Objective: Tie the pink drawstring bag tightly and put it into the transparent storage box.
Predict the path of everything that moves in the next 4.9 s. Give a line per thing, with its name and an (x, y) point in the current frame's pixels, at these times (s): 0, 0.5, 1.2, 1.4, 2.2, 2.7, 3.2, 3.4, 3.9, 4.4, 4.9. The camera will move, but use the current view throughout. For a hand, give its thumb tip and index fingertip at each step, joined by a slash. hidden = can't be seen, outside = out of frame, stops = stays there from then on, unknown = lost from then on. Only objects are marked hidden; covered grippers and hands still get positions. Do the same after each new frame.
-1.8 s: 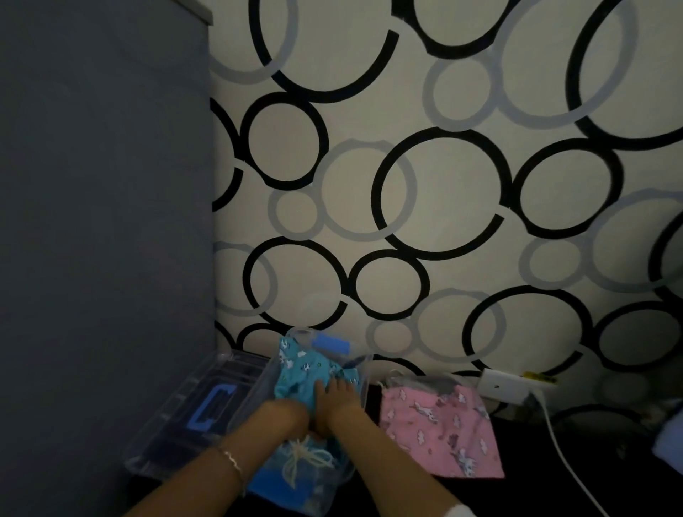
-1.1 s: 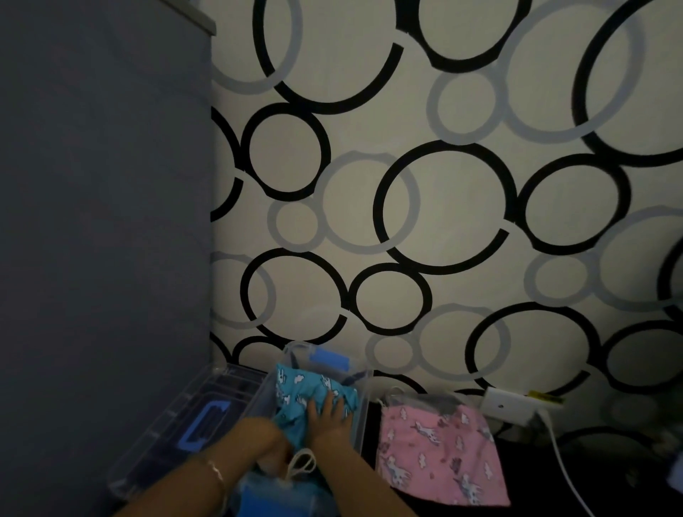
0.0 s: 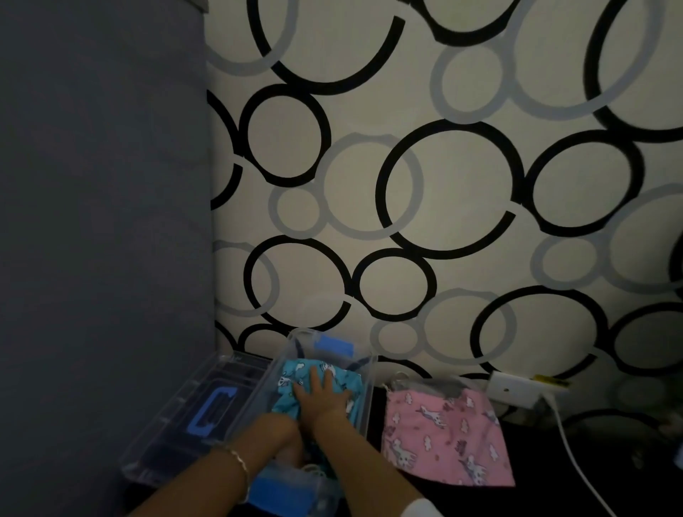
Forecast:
blue patterned drawstring bag: (307, 400) (333, 419) stops
pink unicorn drawstring bag: (446, 436) (446, 436) (433, 377) (491, 379) (488, 421) (481, 449) (485, 452) (463, 444) (456, 449) (451, 451) (440, 441)
right hand: (297, 427)/(296, 379) (404, 377)/(398, 377) (469, 382)/(466, 392) (521, 358)/(518, 365) (539, 360)/(541, 371) (528, 387)/(528, 390) (566, 413)/(563, 427) (611, 422)/(625, 431) (516, 345)/(504, 339) (470, 349)/(479, 372) (472, 364)/(468, 375)

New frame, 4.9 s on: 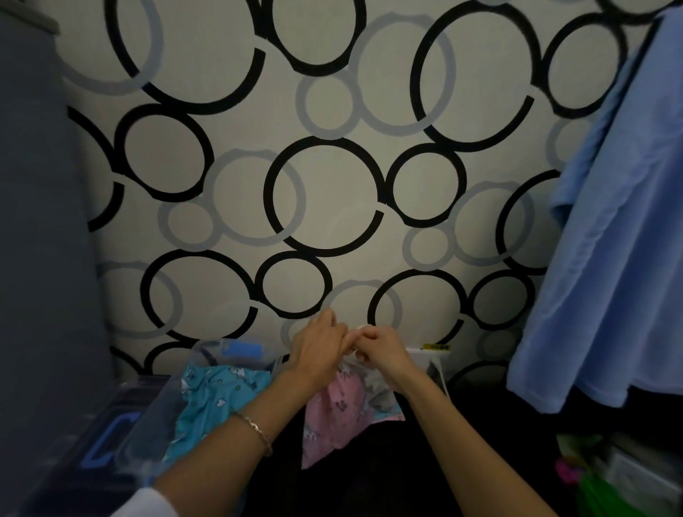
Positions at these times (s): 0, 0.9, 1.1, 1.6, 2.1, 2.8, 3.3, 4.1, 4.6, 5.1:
pink unicorn drawstring bag: (335, 414) (336, 427) (335, 428) (343, 437) (359, 425) (352, 427) (355, 433) (348, 432) (349, 432) (344, 437)
left hand: (353, 331)/(339, 338) (349, 343)/(345, 359) (353, 344)/(340, 358) (358, 343)/(348, 360) (317, 351)/(309, 364) (360, 348)/(345, 340) (343, 371)/(346, 365) (356, 366)/(354, 368) stops
right hand: (350, 340)/(344, 350) (361, 356)/(339, 341) (357, 355)/(348, 363) (355, 329)/(344, 329) (405, 339)/(391, 351) (351, 354)/(351, 370) (364, 355)/(368, 366) (351, 369)/(362, 354) (355, 367)/(363, 382) (352, 368)/(358, 375)

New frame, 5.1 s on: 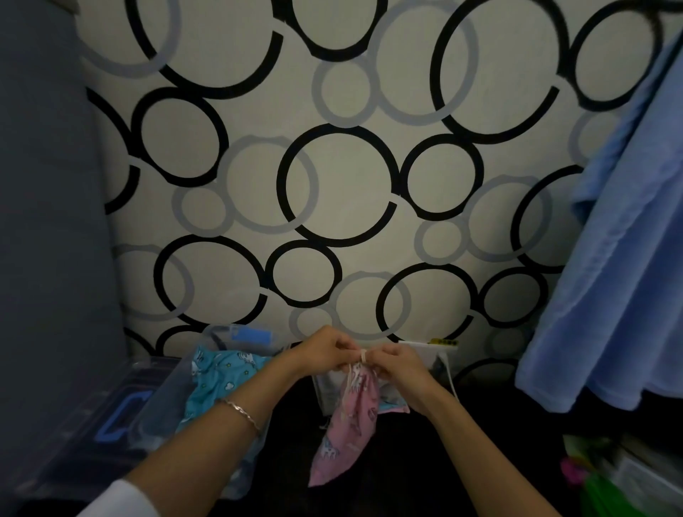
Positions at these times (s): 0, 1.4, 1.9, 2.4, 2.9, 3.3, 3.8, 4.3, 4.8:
pink unicorn drawstring bag: (350, 425) (350, 435) (348, 439) (353, 435) (352, 432) (355, 437) stops
left hand: (360, 354)/(359, 360) (358, 360)/(358, 355) (363, 356)/(364, 340) (359, 363)/(348, 341) (346, 357)/(351, 352) (365, 350)/(364, 341) (360, 347)/(350, 367) (364, 376)/(356, 381) (362, 377)/(353, 382)
right hand: (360, 358)/(366, 364) (371, 356)/(367, 374) (349, 372)/(361, 387) (362, 363)/(376, 370) (365, 360)/(371, 366) (360, 363)/(369, 367) (349, 363)/(349, 372) (358, 370)/(361, 370) (361, 376)/(357, 384)

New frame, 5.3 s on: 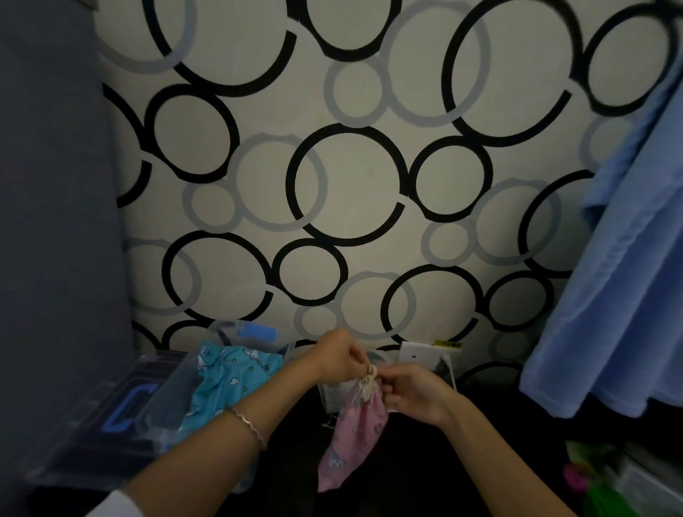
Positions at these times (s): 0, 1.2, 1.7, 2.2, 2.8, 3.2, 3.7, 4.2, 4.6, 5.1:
pink unicorn drawstring bag: (355, 432) (357, 438) (359, 441) (360, 443) (359, 440) (358, 439) (364, 364) (232, 310) (227, 379) (234, 381)
left hand: (370, 368)/(369, 367) (371, 367)/(372, 368) (364, 376)/(363, 376) (366, 374)/(366, 376) (353, 369)/(359, 378) (372, 400)/(361, 399) (318, 311)/(330, 387) (237, 285)/(262, 310) (228, 378)/(231, 388) (234, 406)/(248, 368)
right hand: (368, 377)/(365, 381) (373, 372)/(374, 383) (370, 370)/(374, 387) (363, 373)/(362, 375) (388, 377)/(396, 385) (384, 362)/(383, 373) (360, 285)/(350, 298) (248, 307)/(240, 309) (220, 424)/(227, 426) (230, 421)/(242, 373)

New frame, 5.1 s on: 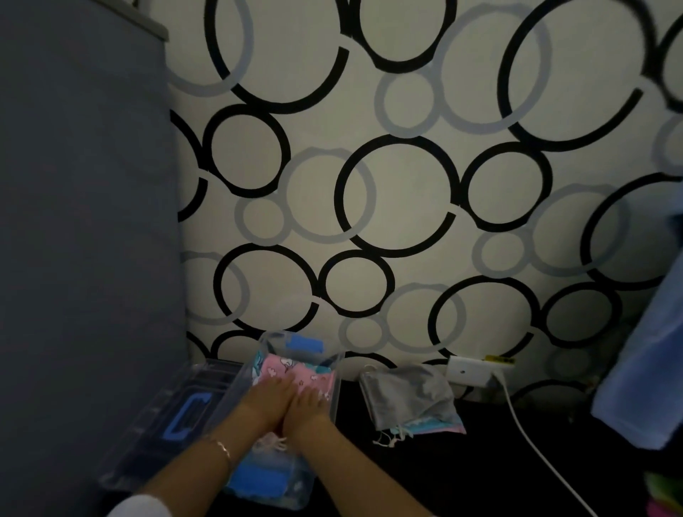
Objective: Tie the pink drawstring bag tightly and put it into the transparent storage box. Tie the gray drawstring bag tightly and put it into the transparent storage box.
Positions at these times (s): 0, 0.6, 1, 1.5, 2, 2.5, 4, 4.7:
gray drawstring bag: (410, 397) (410, 397) (410, 397) (441, 388) (444, 371) (499, 451) (498, 493) (505, 484)
left hand: (287, 419)/(298, 381) (284, 432)/(292, 379) (304, 375)/(320, 360) (375, 414)/(385, 395) (386, 389)/(369, 355) (410, 370)/(400, 386) (425, 368)/(415, 336) (429, 365)/(422, 361)
right hand: (285, 435)/(293, 386) (289, 443)/(296, 394) (367, 370)/(365, 375) (383, 427)/(383, 418) (431, 353)/(427, 347) (474, 360)/(463, 360) (421, 388)/(415, 391) (417, 371)/(415, 384)

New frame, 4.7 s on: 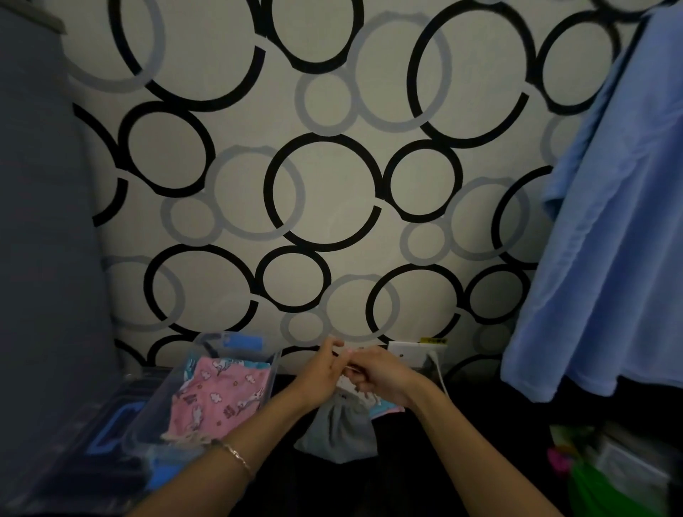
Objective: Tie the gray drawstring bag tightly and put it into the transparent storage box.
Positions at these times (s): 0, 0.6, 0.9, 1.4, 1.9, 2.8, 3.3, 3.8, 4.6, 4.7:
gray drawstring bag: (340, 427) (341, 429) (340, 426) (340, 435) (346, 442) stops
left hand: (350, 349)/(348, 346) (352, 360)/(340, 378) (352, 356)/(340, 371) (345, 363)/(341, 380) (344, 350)/(347, 362) (349, 386)/(349, 379) (353, 393)/(354, 388) (356, 386)/(345, 396) (363, 384)/(364, 391) (360, 379)/(363, 383)
right hand: (341, 356)/(337, 368) (362, 375)/(343, 380) (356, 371)/(352, 380) (383, 344)/(379, 359) (342, 396)/(348, 409) (355, 372)/(354, 391) (350, 372)/(350, 377) (354, 392)/(368, 377) (365, 386)/(370, 397) (364, 388)/(362, 376)

